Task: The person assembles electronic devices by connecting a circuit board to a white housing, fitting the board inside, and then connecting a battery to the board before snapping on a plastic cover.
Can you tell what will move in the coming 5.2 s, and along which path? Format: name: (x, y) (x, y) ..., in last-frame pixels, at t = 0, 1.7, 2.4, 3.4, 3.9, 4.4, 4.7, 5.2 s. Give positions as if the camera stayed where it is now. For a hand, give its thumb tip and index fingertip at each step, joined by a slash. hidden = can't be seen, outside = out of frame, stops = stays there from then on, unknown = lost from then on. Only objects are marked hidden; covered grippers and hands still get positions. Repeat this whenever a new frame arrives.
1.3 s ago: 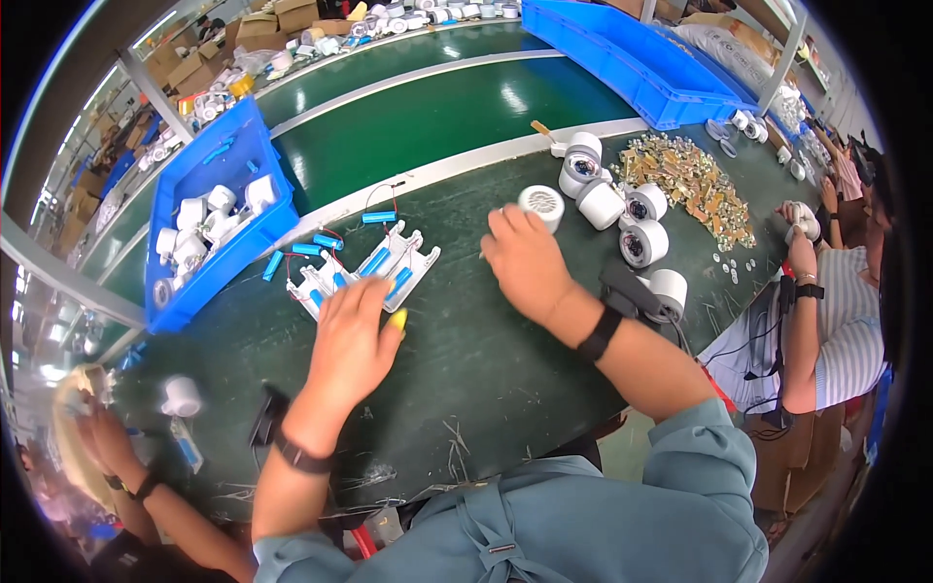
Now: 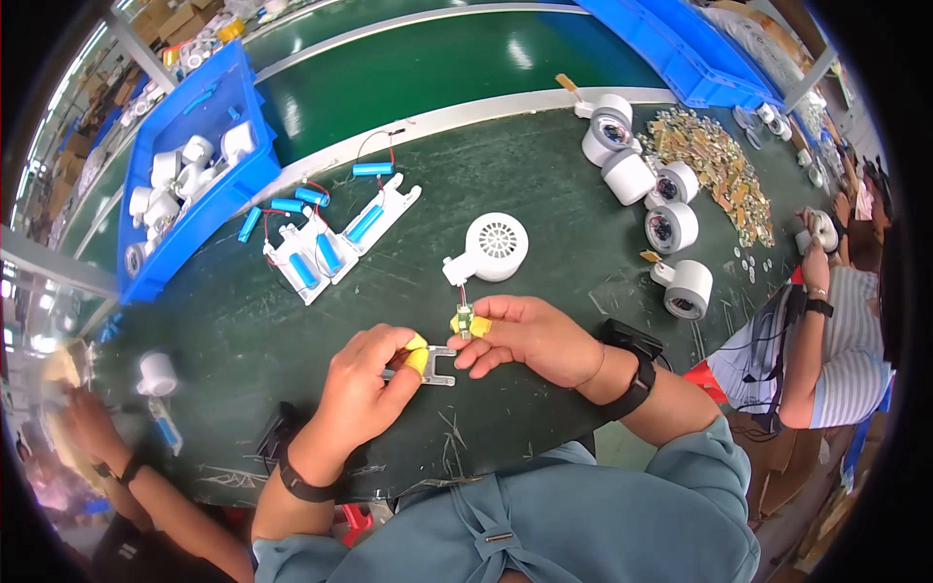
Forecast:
white fan head with circuit board: (496, 245) (479, 271) (483, 269) (475, 273) (473, 275) (452, 298) (447, 306) (396, 324)
white handle shell with blue battery: (418, 367) (447, 383) (457, 387) (416, 377) (410, 374) (389, 394) (385, 392) (415, 385)
left hand: (408, 363)/(412, 342) (427, 362)/(428, 344) (438, 378)/(442, 352) (431, 367)/(427, 343) (430, 368)/(424, 347) (389, 375)/(384, 350) (382, 352)/(381, 304) (367, 378)/(403, 350)
right hand: (479, 322)/(459, 326) (468, 358)/(459, 352) (467, 363)/(464, 350) (448, 374)/(461, 358) (446, 377)/(454, 362) (443, 384)/(455, 369) (443, 388)/(454, 375) (446, 416)/(455, 399)

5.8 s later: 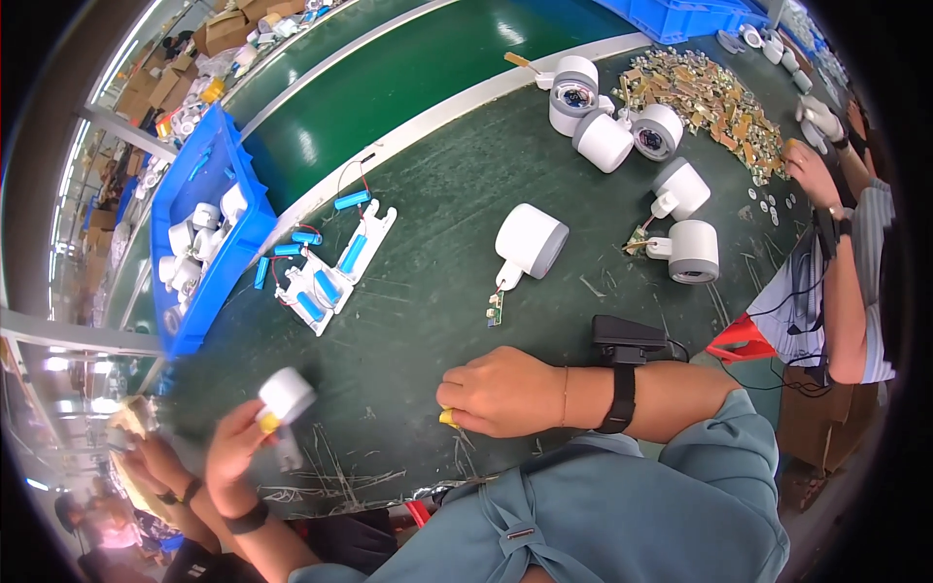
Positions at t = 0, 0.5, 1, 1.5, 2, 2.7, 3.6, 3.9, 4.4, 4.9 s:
white fan head with circuit board: (287, 395) (199, 399) (199, 399) (199, 399) hidden hidden hidden hidden hidden hidden
white fan head with circuit board: (531, 242) (531, 242) (531, 242) (531, 242) (531, 242) (480, 270) (445, 289) (444, 291) (441, 288) (449, 285)
white handle shell with blue battery: (287, 449) (211, 449) (211, 449) (211, 449) hidden hidden hidden hidden hidden hidden
white handle shell with blue battery: (362, 246) (362, 246) (404, 362) (417, 373) (408, 371) (403, 374) (417, 390) (424, 388) (431, 384) (391, 377)
left hand: (271, 418)/(278, 411) (328, 292)/(309, 264) (398, 375)/(388, 336) (412, 360)/(415, 345) (398, 354)/(397, 341) (404, 359)/(403, 340) (416, 375)/(420, 357) (417, 372)/(418, 353) (416, 370)/(418, 350) (410, 366)/(413, 345)
right hand: (451, 418)/(461, 405) (453, 413)/(460, 400) (455, 414)/(459, 400) (454, 415)/(458, 402) (472, 407)/(469, 396) (466, 340)/(456, 338) (457, 362)/(442, 353) (458, 360)/(446, 349) (452, 358)/(443, 348) (446, 363)/(451, 353)

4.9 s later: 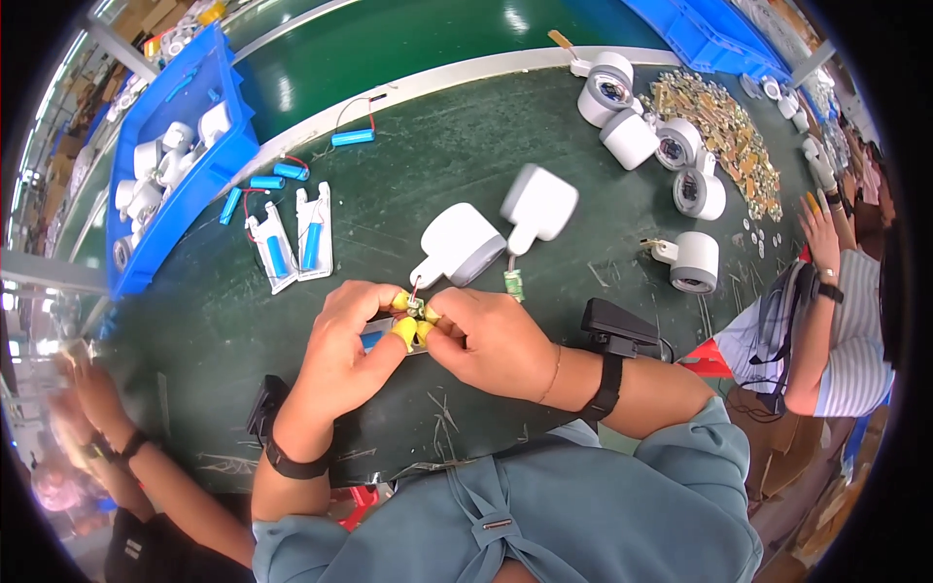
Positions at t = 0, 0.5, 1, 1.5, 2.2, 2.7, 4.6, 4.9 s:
white fan head with circuit board: (462, 245) (456, 244) (452, 245) (306, 339) (160, 355) stops
white fan head with circuit board: (538, 203) (538, 203) (538, 203) (538, 203) (538, 203) (520, 210) (439, 241) (440, 244)
white handle shell with blue battery: (380, 341) (383, 336) (372, 334) (264, 392) (167, 412) stops
white handle shell with blue battery: (313, 236) (313, 236) (313, 236) (313, 236) (320, 235) (378, 290) (401, 310) (397, 303)
left hand: (393, 331)/(401, 307) (407, 327)/(401, 303) (394, 322)/(390, 301) (251, 382)/(247, 364) (319, 224)/(314, 202) (378, 323)/(391, 306) (403, 352)/(409, 333) (391, 348)/(400, 326)
right hand: (434, 332)/(442, 321) (425, 336)/(443, 324) (421, 345)/(437, 331) (432, 363)/(445, 351) (468, 361)/(474, 350) (506, 294)/(513, 265) (440, 342)/(426, 340) (431, 345)/(421, 344)

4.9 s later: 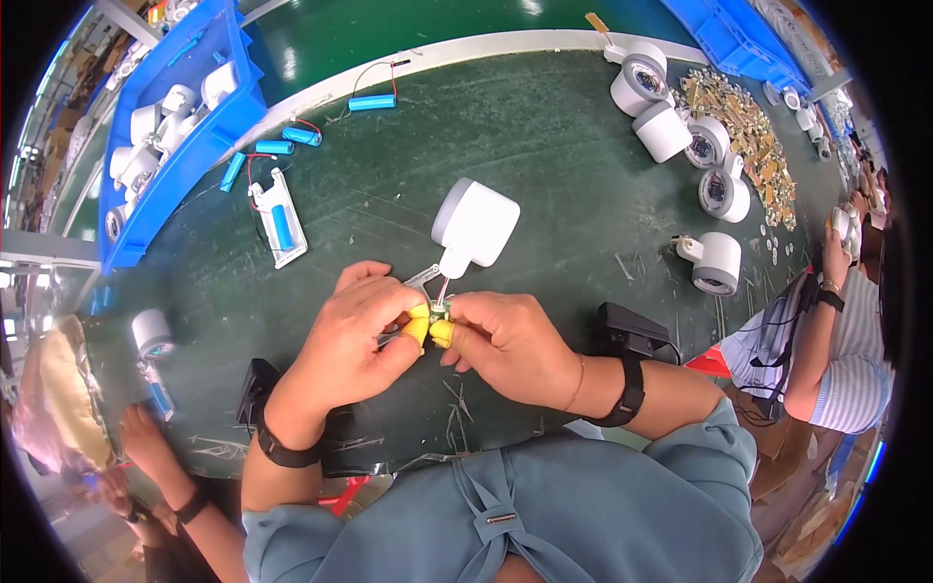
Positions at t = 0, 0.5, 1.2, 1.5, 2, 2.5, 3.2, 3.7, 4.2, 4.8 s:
white fan head with circuit board: (475, 223) (471, 221) (460, 222) (438, 219) (420, 218) (433, 225) (188, 278) (135, 330) (145, 339) (145, 339)
white handle shell with blue battery: (415, 284) (411, 288) (382, 315) (386, 309) (367, 309) (378, 307) (244, 358) (153, 328) (154, 296) (154, 296)
white handle shell with blue battery: hidden hidden hidden (262, 319) (262, 319) (262, 319) (262, 319) (262, 319) (198, 295) (330, 351)
left hand: (406, 332)/(419, 310) (416, 322)/(422, 295) (393, 315)/(406, 281) (372, 312)/(388, 275) (359, 310)/(369, 271) (382, 263)/(373, 228) (164, 346)/(154, 317) (113, 338)/(102, 336) (210, 318)/(202, 305) (293, 349)/(285, 320)
right hand: (449, 330)/(438, 328) (443, 335)/(452, 330) (454, 316)/(446, 301) (442, 315)/(443, 306) (433, 323)/(435, 313) (433, 346)/(426, 338) (440, 358)/(424, 351) (451, 351)/(431, 347) stops

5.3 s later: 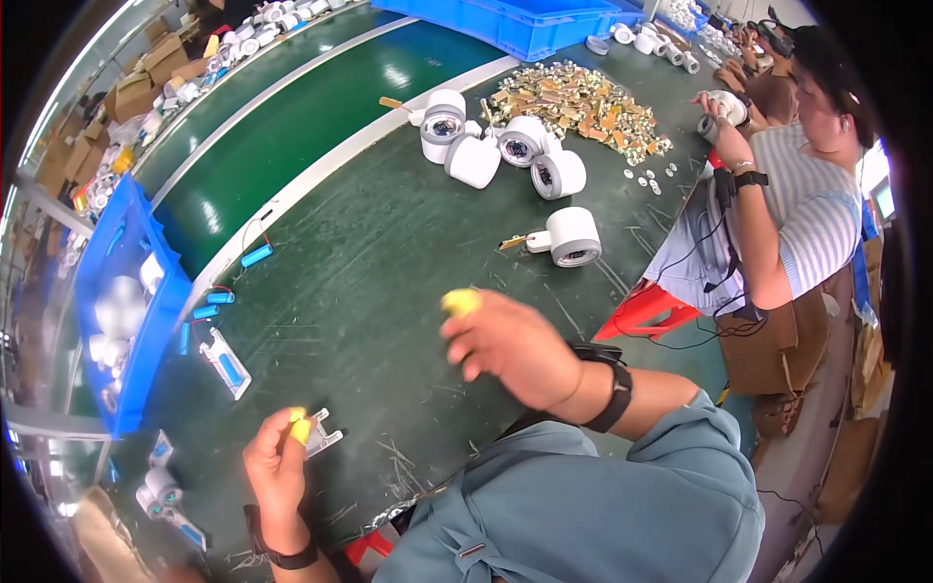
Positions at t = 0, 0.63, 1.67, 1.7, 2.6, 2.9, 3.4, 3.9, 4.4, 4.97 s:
white fan head with circuit board: (571, 236) (433, 269) (337, 318) (336, 319) (335, 318) (332, 316) (330, 328) (327, 338) (322, 364) (292, 472)
white handle shell with blue battery: (313, 436) (319, 424) (335, 428) (335, 429) (348, 441) (337, 435) (324, 431) (317, 436) (300, 450) (264, 514)
left hand: (296, 428)/(297, 414) (309, 430)/(310, 412) (332, 421)/(333, 401) (332, 421)/(333, 401) (344, 422)/(336, 401) (333, 420)/(326, 394) (341, 417)/(330, 403) (329, 428)/(319, 413) (312, 449)/(304, 431) (250, 510)/(250, 494)
right hand: (469, 308)/(446, 312) (403, 341)/(392, 346) (372, 397)/(362, 401) (371, 397)/(361, 401) (367, 399)/(365, 391) (360, 403)/(359, 391) (353, 419)/(355, 402) (354, 431)/(358, 410) (358, 427)/(360, 412) (371, 425)/(364, 418)

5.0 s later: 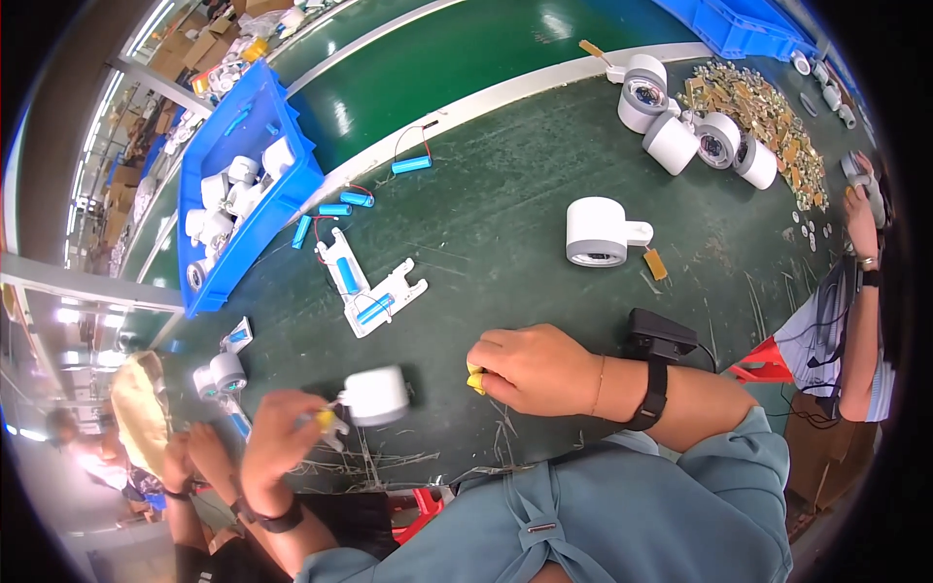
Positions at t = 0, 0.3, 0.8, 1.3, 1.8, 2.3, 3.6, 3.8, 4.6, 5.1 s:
white fan head with circuit board: (375, 396) (248, 407) stops
white fan head with circuit board: (598, 232) (598, 232) (598, 232) (598, 232) (599, 235) (555, 255) (498, 266) stops
white handle shell with blue battery: (329, 431) (241, 434) hidden hidden hidden hidden hidden hidden hidden hidden
white handle shell with blue battery: (382, 302) (382, 302) (397, 298) (399, 310) (408, 310) (415, 317) (411, 332) (413, 336) (401, 326) (405, 325)
left hand: (315, 424)/(322, 408) (223, 397)/(215, 378) (389, 332)/(401, 313) (418, 335)/(420, 322) (427, 339)/(430, 324) (432, 345)/(444, 331) (457, 363)/(459, 347) (461, 364)/(462, 346) (451, 362)/(459, 333) (459, 360)/(456, 333)
right hand: (486, 380)/(481, 371) (484, 378)/(481, 371) (478, 378)/(476, 368) (658, 273)/(662, 248) (659, 282)/(629, 285) (527, 318)/(514, 317) (494, 352)/(488, 348) (493, 349)/(491, 344) (488, 354)/(476, 343) (479, 368)/(472, 347)

